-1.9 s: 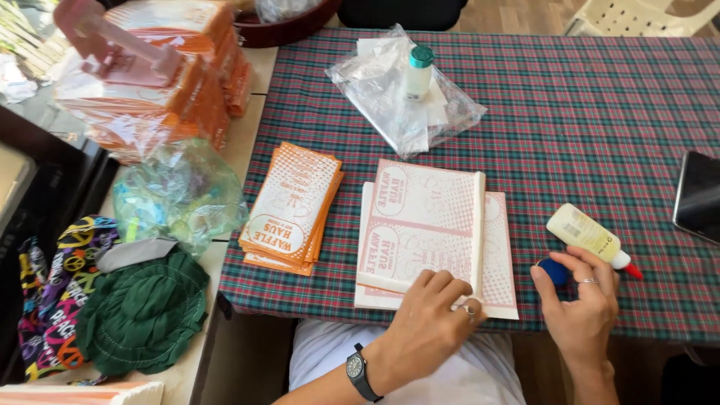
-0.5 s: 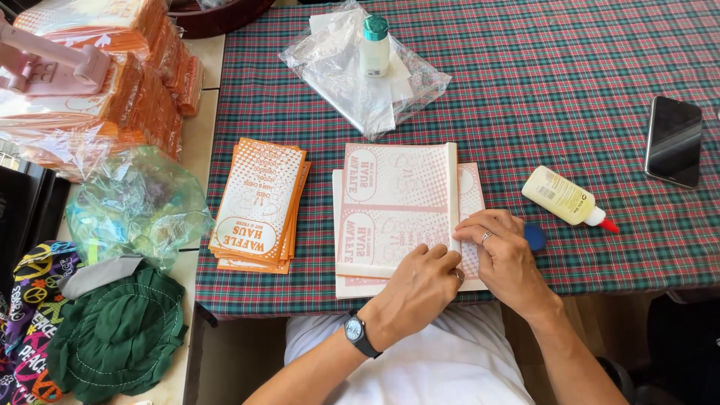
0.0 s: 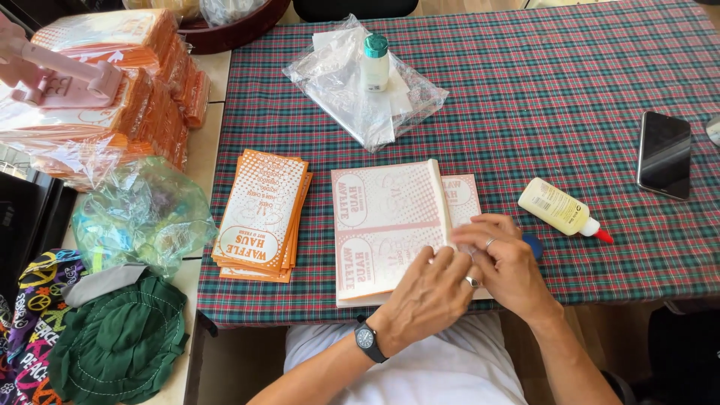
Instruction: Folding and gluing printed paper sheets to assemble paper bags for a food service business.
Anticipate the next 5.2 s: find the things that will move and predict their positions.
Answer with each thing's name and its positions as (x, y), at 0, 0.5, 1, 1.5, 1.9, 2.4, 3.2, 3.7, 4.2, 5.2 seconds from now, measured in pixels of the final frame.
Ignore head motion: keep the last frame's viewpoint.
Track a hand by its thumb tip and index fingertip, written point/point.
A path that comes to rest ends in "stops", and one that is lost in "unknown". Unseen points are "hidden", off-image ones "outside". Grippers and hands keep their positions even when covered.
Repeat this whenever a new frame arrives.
orange printed Waffle Haus paper bag: (390, 231) (399, 249) (380, 286) (381, 270) (377, 258) (393, 276) (405, 285) (421, 282) (419, 207) (410, 229)
left hand: (460, 271)/(461, 279) (447, 295)/(457, 289) (426, 250)/(435, 232) (404, 226)/(415, 219) (388, 218)/(397, 219) (389, 228)/(392, 230) (396, 257)/(398, 241) (404, 250)/(413, 247) (399, 270)/(403, 268) (394, 279)/(391, 282)
right hand: (469, 244)/(456, 238) (465, 237)/(465, 221) (449, 276)/(440, 254) (447, 292)/(438, 285) (445, 284)/(436, 278) (453, 294)/(456, 289) (462, 296)/(468, 280) (461, 295)/(473, 267) (457, 268)/(454, 278) (446, 284)/(436, 283)

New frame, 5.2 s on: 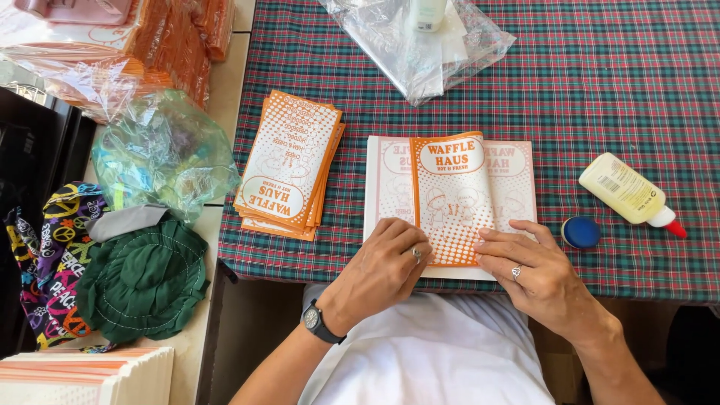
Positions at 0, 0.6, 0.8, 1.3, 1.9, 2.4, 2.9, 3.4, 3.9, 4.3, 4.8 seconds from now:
orange printed Waffle Haus paper bag: (453, 200) (453, 200) (455, 200) (457, 200) (457, 200) (459, 198) (435, 202) stops
pale pink printed Waffle Haus sheet: (396, 197) (396, 197) (396, 197) (396, 197) (396, 197) (396, 197) (484, 184) (477, 184) stops
left hand: (430, 253)/(426, 256) (421, 237)/(419, 182) (423, 237)/(422, 185) (423, 235)/(424, 184) (421, 234)/(410, 202) (424, 235)/(420, 182) (406, 242)/(394, 195) (406, 243)/(402, 193) (411, 244)/(406, 193) (410, 243)/(386, 237) (414, 262)/(387, 232)
right hand: (485, 264)/(476, 263) (484, 265)/(475, 263) (484, 265)/(475, 264) (484, 266)/(474, 265) (485, 266)/(475, 264) (490, 242)/(497, 217) (468, 236)/(467, 215) (468, 235)/(466, 212) (469, 235)/(464, 213) (466, 257)/(468, 210) (475, 259)/(476, 209)

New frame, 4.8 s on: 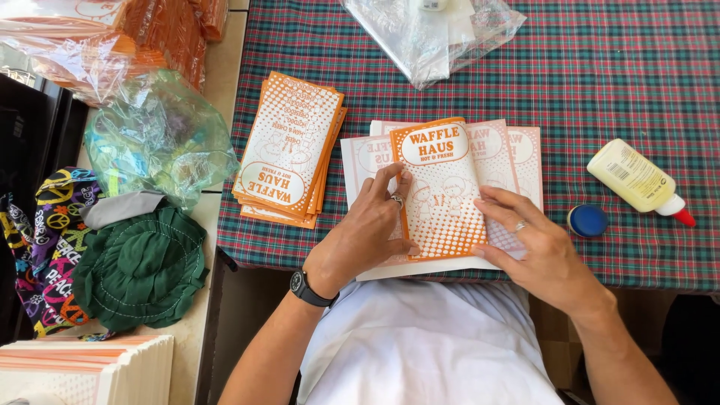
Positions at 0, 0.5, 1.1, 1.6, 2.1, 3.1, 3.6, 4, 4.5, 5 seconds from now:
round blue lid: (587, 220) (587, 225) (495, 239) (473, 236) (471, 150) (506, 237) (522, 240) (470, 125) (526, 237) (601, 232)
left hand: (416, 252)/(389, 222) (418, 253)/(401, 206) (421, 250)/(412, 186) (422, 248)/(427, 173) (420, 244)/(447, 207) (418, 250)/(414, 180) (420, 252)/(418, 184) (420, 250)/(427, 193) (418, 250)/(419, 184) (433, 258)/(431, 252)
right hand: (479, 250)/(482, 198) (564, 235)/(563, 207) (481, 249)/(482, 237) (452, 249)/(459, 235) (450, 161)/(461, 143) (477, 245)/(484, 229) (499, 247)/(505, 231) (450, 141)/(461, 121) (510, 249)/(516, 241) (541, 241)/(527, 237)

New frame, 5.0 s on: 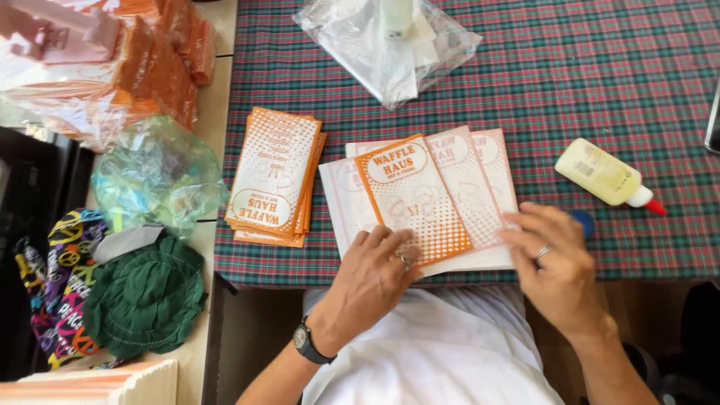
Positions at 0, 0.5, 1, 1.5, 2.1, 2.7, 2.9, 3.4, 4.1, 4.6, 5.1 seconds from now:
orange printed Waffle Haus paper bag: (414, 202) (399, 204) (385, 220) (422, 274) (278, 165) (268, 163) stops
pale pink printed Waffle Haus sheet: (464, 186) (464, 186) (464, 186) (464, 186) (422, 212) (440, 205) (440, 203) (440, 203) (446, 208) (445, 207) (439, 208)
left hand: (415, 263)/(413, 257) (393, 264)/(400, 267) (379, 294)/(401, 270) (369, 303)/(376, 274) (261, 136)/(240, 108) (382, 225)/(354, 186) (383, 258)/(341, 198) (378, 275)/(359, 222) (378, 274)/(355, 222) (390, 283)/(346, 209) (395, 225)/(362, 192)
right hand: (514, 237)/(500, 234) (462, 252)/(451, 241) (439, 274)/(435, 255) (492, 273)/(499, 275) (475, 277)/(475, 232) (496, 285)/(520, 218) (498, 283)/(518, 219) (497, 278)/(514, 222) (393, 188)/(407, 135) (448, 160)/(460, 117) (491, 204)/(512, 161)

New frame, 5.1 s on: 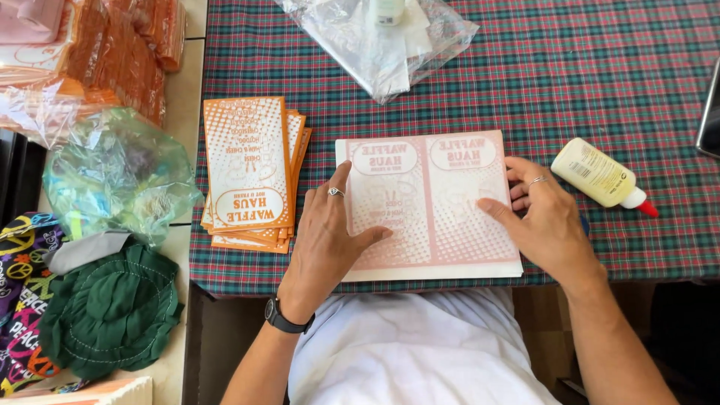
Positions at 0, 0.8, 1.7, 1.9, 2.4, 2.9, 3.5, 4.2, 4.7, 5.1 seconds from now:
left hand: (385, 230)/(350, 196) (428, 262)/(447, 232) (360, 280)/(350, 244) (363, 283)/(350, 257) (359, 282)/(348, 259) (360, 280)/(348, 274) (359, 280)/(350, 269) stops
right hand: (484, 207)/(506, 162) (464, 151)/(477, 137) (502, 279)/(510, 254) (503, 278)/(512, 256) (503, 278)/(512, 253) (503, 285)/(515, 253) (419, 278)/(423, 262) stops

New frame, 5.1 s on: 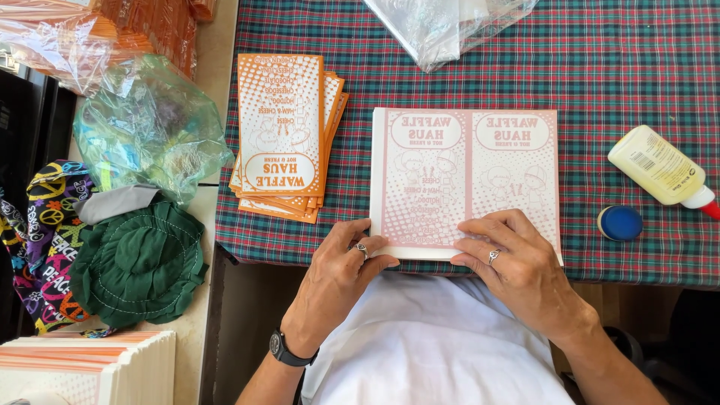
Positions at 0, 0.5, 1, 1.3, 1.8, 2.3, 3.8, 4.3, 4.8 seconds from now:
left hand: (390, 258)/(380, 242) (390, 250)/(375, 244) (380, 248)/(373, 249) (380, 242)/(378, 243) (384, 233)/(376, 241) (384, 235)/(376, 241) (373, 240)/(387, 235) (403, 268)/(422, 240) (429, 275)/(450, 236)
right hand: (454, 256)/(459, 240) (449, 251)/(457, 250) (450, 248)/(455, 249) (451, 244)/(457, 246) (456, 234)/(456, 240) (457, 235)/(457, 242) (457, 238)/(457, 236) (474, 243)/(485, 244) (476, 238)/(487, 236)

